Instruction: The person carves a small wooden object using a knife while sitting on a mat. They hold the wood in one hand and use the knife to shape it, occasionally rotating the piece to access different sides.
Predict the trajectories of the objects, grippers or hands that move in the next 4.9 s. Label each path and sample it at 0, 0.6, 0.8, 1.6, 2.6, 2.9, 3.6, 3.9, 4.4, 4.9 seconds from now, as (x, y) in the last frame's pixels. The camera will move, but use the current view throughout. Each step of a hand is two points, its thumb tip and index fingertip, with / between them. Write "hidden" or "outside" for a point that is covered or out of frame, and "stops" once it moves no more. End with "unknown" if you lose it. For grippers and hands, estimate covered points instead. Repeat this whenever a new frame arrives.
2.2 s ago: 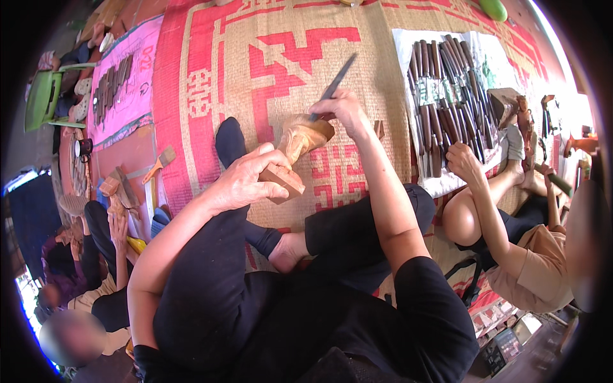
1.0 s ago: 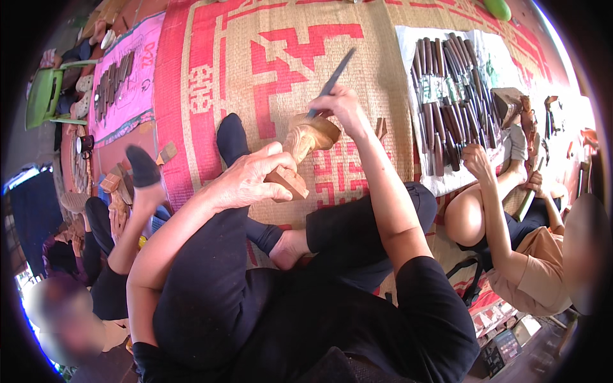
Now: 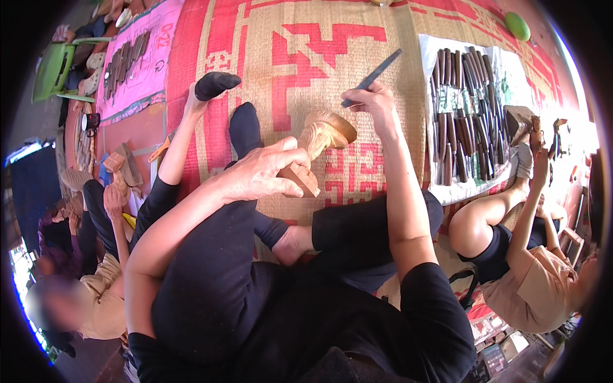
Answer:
long dark steel carving knife: (372, 78) (356, 82) (363, 80) (358, 80) (360, 76) (362, 74) (363, 65) (374, 75) (352, 76) (347, 77)
left hand: (298, 194)/(303, 170) (298, 192)/(303, 170) (298, 193)/(303, 171) (294, 188)/(299, 165) (292, 186)/(292, 164) (291, 185)/(292, 164) (299, 184)/(294, 159) (297, 183)/(293, 159) (296, 179)/(293, 157) (294, 176)/(290, 157)
right hand: (349, 92)/(347, 92) (339, 99)/(339, 99) (343, 97)/(342, 97) (337, 104)/(336, 103) (337, 99)/(342, 100) (338, 95)/(343, 97) (338, 88)/(346, 90) (339, 89)/(345, 86) (328, 101)/(332, 99) (325, 106)/(329, 103)

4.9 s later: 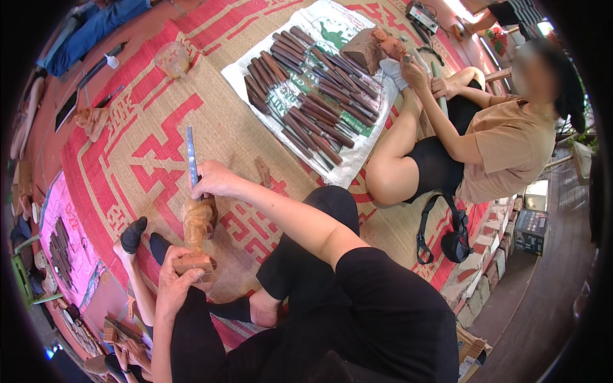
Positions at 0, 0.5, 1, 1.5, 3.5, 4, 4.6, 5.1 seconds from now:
carved wooden figurine with block base: (196, 238) (197, 239) (199, 241) (199, 238) (199, 238) (199, 239) (204, 237) (212, 250)
long dark steel carving knife: (193, 163) (193, 167) (206, 148) (198, 153) (197, 153) (189, 166) (261, 146) (278, 176)
left hand: (204, 271)/(195, 258) (205, 271)/(195, 258) (208, 276)/(197, 261) (207, 273)/(196, 259) (209, 274)/(198, 258) (211, 274)/(199, 258) (210, 268)/(202, 250) (210, 261)/(204, 243)
right hand: (195, 197)/(196, 192) (198, 202)/(201, 194) (200, 186)/(204, 180) (198, 188)/(203, 182) (196, 187)/(202, 182) (197, 196)/(201, 190) (241, 169)/(245, 170) (256, 188)/(259, 190)

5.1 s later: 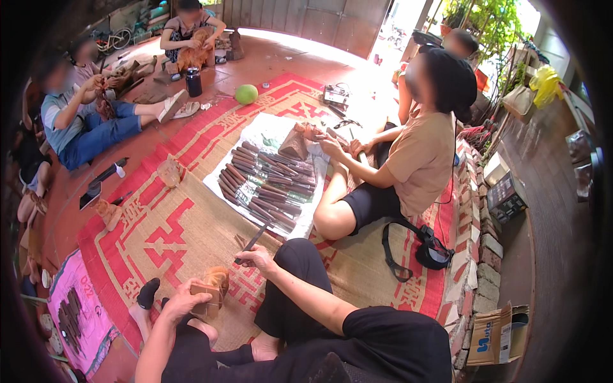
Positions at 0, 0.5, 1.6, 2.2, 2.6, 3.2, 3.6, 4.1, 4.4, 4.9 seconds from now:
long dark steel carving knife: (252, 242) (250, 247) (239, 249) (237, 251) (237, 250) (241, 247) stops
left hand: (209, 297)/(205, 288) (218, 308)/(213, 299) (224, 311)/(221, 302) stops
right hand: (238, 253)/(241, 255) (237, 259)/(236, 259) (228, 268)/(230, 267) (229, 271)/(228, 269) (229, 268)/(230, 267) (231, 263)/(233, 262) stops

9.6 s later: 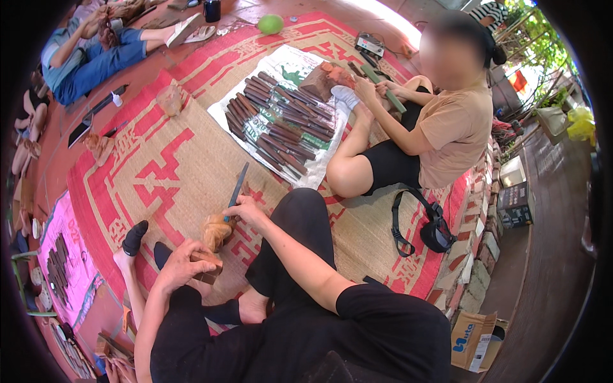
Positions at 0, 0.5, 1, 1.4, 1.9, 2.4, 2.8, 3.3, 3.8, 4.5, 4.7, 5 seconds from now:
long dark steel carving knife: (237, 191) (236, 192) (239, 189) (238, 189) (236, 188) (249, 180) (248, 180) (230, 188) (234, 185) (236, 182) (242, 178) (227, 189)
left hand: (214, 268)/(209, 258) (213, 266)/(208, 257) (210, 264)/(206, 254) (205, 256)/(201, 247) (209, 257)/(204, 246) (210, 260)/(206, 249) (211, 262)/(207, 251) (212, 264)/(208, 253) (213, 265)/(210, 253) (214, 268)/(210, 254) stops
right hand: (225, 212)/(230, 211) (224, 215)/(228, 212) (227, 208)/(228, 206) (225, 205)/(228, 204) (222, 203)/(228, 205) (229, 196)/(231, 196) (229, 196)/(231, 196) (221, 206)/(222, 206) (225, 201)/(228, 202) (224, 201)/(224, 201) (228, 198)/(228, 197) (219, 210)/(220, 209)

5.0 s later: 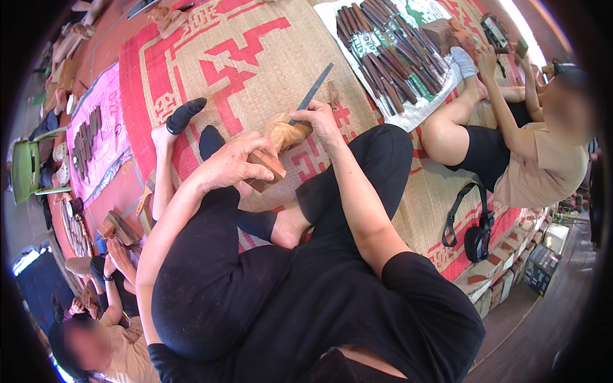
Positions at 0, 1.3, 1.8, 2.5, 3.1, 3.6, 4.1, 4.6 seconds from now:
long dark steel carving knife: (312, 93) (325, 86) (311, 92) (311, 92) (317, 95) (317, 93) (317, 93) (324, 93)

